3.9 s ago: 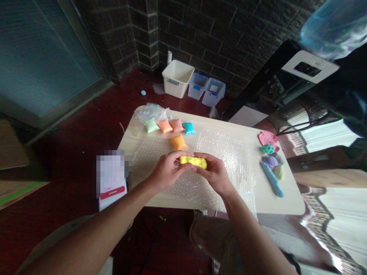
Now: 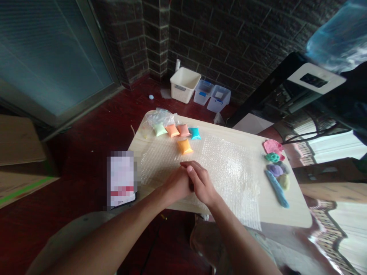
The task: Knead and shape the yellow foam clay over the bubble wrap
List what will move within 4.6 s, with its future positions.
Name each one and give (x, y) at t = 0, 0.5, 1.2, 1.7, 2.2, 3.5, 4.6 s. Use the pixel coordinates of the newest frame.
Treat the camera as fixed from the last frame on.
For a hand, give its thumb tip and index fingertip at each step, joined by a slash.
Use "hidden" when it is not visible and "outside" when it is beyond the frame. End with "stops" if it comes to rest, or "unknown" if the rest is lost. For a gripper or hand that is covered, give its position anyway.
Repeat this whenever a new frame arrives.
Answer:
yellow foam clay: hidden hidden (197, 171) (197, 174) (199, 169) (204, 174) (197, 162)
left hand: (199, 169)/(200, 168) (203, 177)/(202, 172) (202, 170)/(202, 167) (194, 158)/(195, 167) (206, 173)/(203, 167) (206, 169)/(213, 167) (195, 154)/(200, 160)
right hand: (188, 166)/(178, 166) (190, 166)/(182, 164) (206, 155)/(196, 163) (199, 156)/(191, 166) (204, 156)/(196, 165) (211, 155)/(200, 163) (204, 160)/(194, 157)

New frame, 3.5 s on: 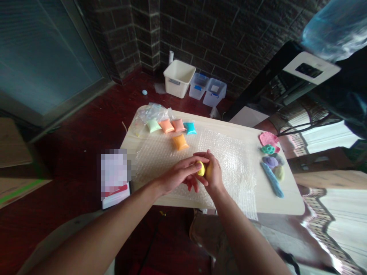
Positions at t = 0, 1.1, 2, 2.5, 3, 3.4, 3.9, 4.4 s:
yellow foam clay: (201, 169) (192, 157) (193, 160) (193, 169) (191, 162) (192, 160) (194, 165) (192, 165)
left hand: (202, 164)/(209, 161) (190, 149)/(196, 155) (195, 164)/(195, 158) (197, 174)/(197, 175) (195, 165)/(193, 166) (195, 159)/(194, 159) (201, 168)/(199, 166) (196, 165)/(196, 160)
right hand: (207, 149)/(197, 158) (199, 155)/(189, 152) (201, 153)/(197, 150) (196, 156)/(193, 164) (197, 154)/(197, 171) (198, 155)/(191, 163) (190, 168)/(189, 167) (191, 169)/(190, 165)

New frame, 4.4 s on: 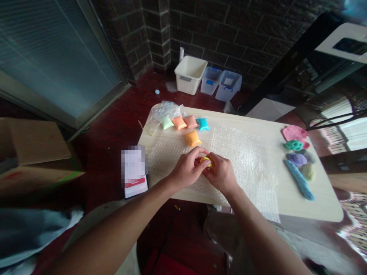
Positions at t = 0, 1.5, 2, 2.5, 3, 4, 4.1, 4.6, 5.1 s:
yellow foam clay: (206, 161) (214, 160) (212, 168) (212, 165) (211, 155) (206, 152) (206, 152) (208, 157) (212, 163)
left hand: (210, 161)/(210, 156) (218, 166)/(215, 168) (216, 172)/(217, 167) (218, 169)/(215, 166) (209, 152)/(210, 159) (206, 155)/(205, 147) (206, 155)/(205, 147) (209, 154)/(208, 149) (217, 162)/(215, 154)
right hand: (204, 165)/(203, 161) (219, 149)/(213, 144) (216, 151)/(203, 156) (222, 147)/(208, 152) (214, 148)/(212, 154) (205, 158)/(206, 150) (205, 158)/(205, 151) (211, 151)/(207, 152) (221, 159)/(216, 155)

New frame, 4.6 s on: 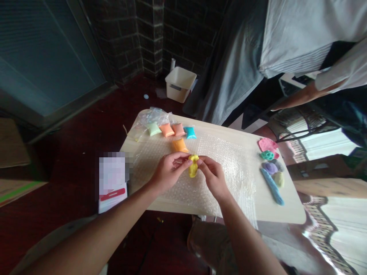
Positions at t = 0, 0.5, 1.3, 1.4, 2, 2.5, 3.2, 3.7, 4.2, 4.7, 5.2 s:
yellow foam clay: (193, 166) (197, 172) (198, 171) (196, 171) (194, 170) (197, 171) (200, 175) (191, 188) (191, 184) (188, 191) (184, 190)
left hand: (194, 163)/(194, 158) (202, 172)/(200, 164) (202, 181)/(198, 165) (198, 180)/(196, 165) (193, 170)/(193, 161) (195, 174)/(196, 163) (197, 174)/(196, 167) (200, 178)/(201, 181) (197, 176)/(198, 167) (192, 182)/(196, 167) (188, 183)/(194, 169)
right hand: (197, 160)/(193, 161) (205, 168)/(201, 164) (212, 173)/(212, 163) (209, 173)/(209, 161) (198, 180)/(203, 173) (193, 181)/(194, 170) (197, 179)/(198, 173) (200, 178)/(198, 165) (199, 180)/(196, 168) (193, 197)/(188, 180) (190, 202)/(188, 181)

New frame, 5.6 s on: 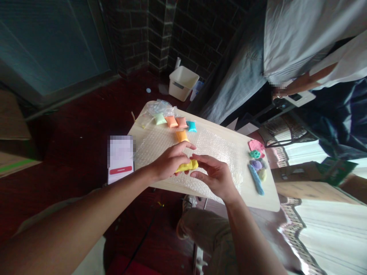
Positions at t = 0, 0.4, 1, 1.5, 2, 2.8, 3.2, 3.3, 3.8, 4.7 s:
yellow foam clay: (188, 166) (187, 167) (191, 156) (198, 170) (202, 160) (193, 162) (192, 162) (191, 162) (190, 162) (189, 165)
left hand: (191, 161)/(197, 152) (190, 162)/(195, 153) (198, 161)/(196, 163) (207, 173)/(203, 177) (208, 161)/(205, 166) (198, 160)/(195, 159) (194, 153)/(194, 151) (194, 154)/(193, 153) (192, 154)/(192, 153) (195, 157)/(193, 152)
right hand: (191, 176)/(192, 158) (188, 176)/(189, 160) (199, 160)/(198, 157) (208, 170)/(207, 166) (211, 159)/(207, 155) (200, 156)/(199, 153) (195, 152)/(194, 147) (194, 152)/(192, 148) (193, 154)/(193, 150) (194, 154)/(193, 153)

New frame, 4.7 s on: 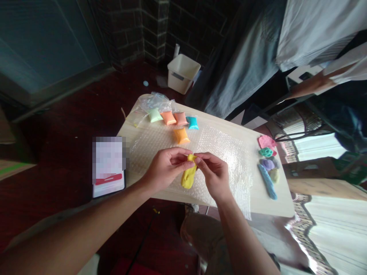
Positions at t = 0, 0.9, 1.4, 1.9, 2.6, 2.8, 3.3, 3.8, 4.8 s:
left hand: (197, 163)/(194, 156) (195, 163)/(194, 162) (193, 161)/(193, 162) (195, 163)/(194, 164) (193, 161)/(192, 160) (195, 162)/(193, 163) (195, 161)/(193, 163) (195, 159)/(194, 160) (193, 157)/(192, 157)

